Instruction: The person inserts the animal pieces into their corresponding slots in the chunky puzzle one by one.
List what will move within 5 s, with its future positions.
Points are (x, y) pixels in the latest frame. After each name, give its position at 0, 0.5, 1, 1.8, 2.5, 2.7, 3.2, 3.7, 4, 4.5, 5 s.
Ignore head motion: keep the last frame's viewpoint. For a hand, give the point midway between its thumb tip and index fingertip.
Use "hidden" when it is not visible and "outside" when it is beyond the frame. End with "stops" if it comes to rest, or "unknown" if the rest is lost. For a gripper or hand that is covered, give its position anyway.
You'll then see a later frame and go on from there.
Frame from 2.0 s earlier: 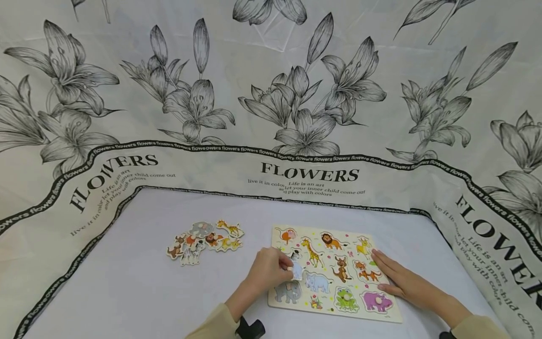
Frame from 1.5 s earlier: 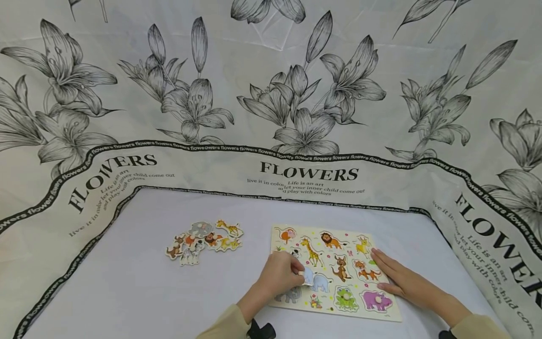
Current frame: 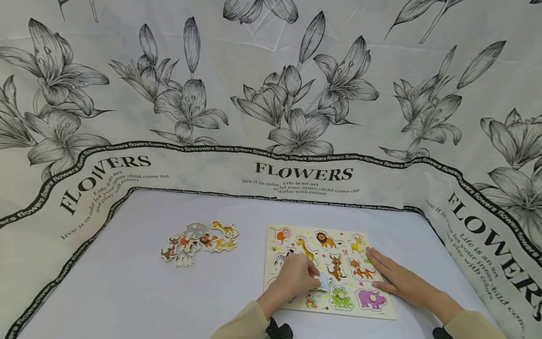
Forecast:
left hand: (326, 277) (323, 278) (322, 279) (322, 280) (321, 280) (321, 279) (321, 280) (317, 280) (315, 280) (307, 270) (293, 265)

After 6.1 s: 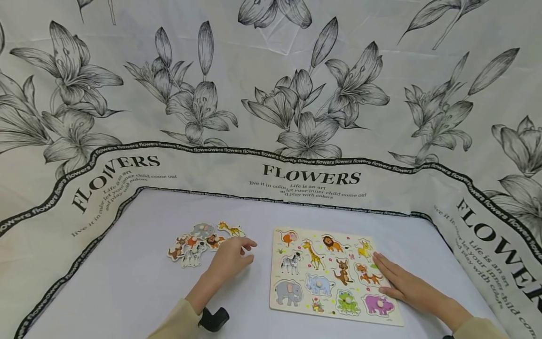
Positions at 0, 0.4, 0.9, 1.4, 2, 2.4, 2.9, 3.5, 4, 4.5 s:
left hand: (264, 250) (254, 247) (240, 241) (239, 239) (240, 240) (241, 243) (244, 245) (243, 246) (246, 251) (247, 251)

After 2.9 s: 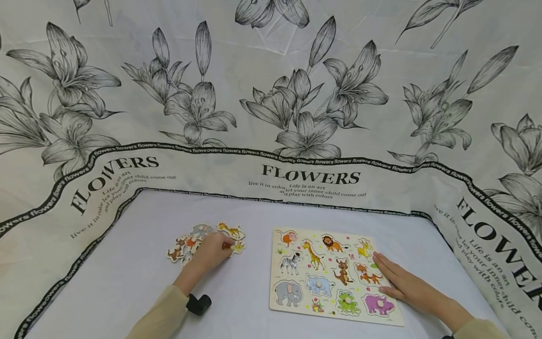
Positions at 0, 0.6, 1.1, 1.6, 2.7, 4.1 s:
yellow rabbit puzzle piece: (236, 248) (237, 248) (239, 249) (239, 250) (240, 250) (255, 252)
left hand: (243, 246) (242, 247) (245, 251) (247, 252) (246, 251) (263, 250)

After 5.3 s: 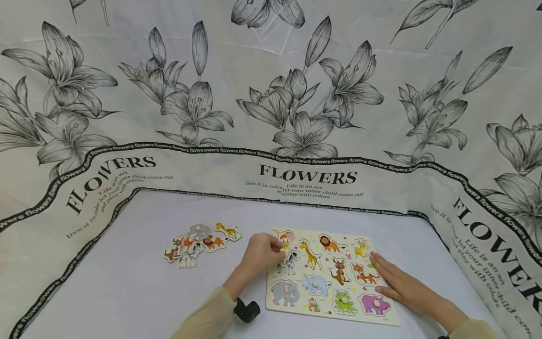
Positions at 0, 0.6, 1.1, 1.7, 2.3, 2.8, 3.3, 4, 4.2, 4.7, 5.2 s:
yellow rabbit puzzle piece: (284, 250) (301, 251) (309, 252) (322, 250) (335, 249) (341, 246) (349, 245) (354, 248) (354, 247) (357, 246) (360, 246)
left hand: (292, 249) (306, 251) (316, 251) (328, 250) (341, 248) (348, 247) (356, 247) (359, 246) (359, 245) (362, 245) (366, 246)

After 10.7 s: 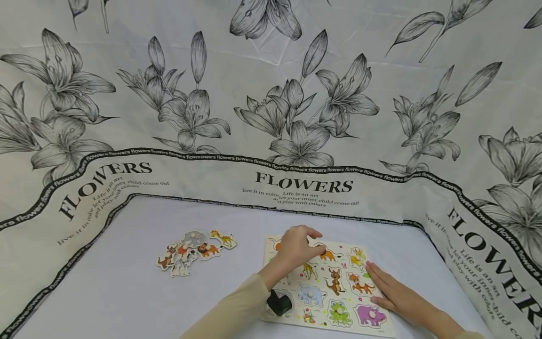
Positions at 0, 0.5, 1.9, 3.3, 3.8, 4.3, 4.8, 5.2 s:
left hand: (331, 240) (315, 238) (274, 234) (238, 235) (225, 234) (216, 233) (212, 229) (207, 228)

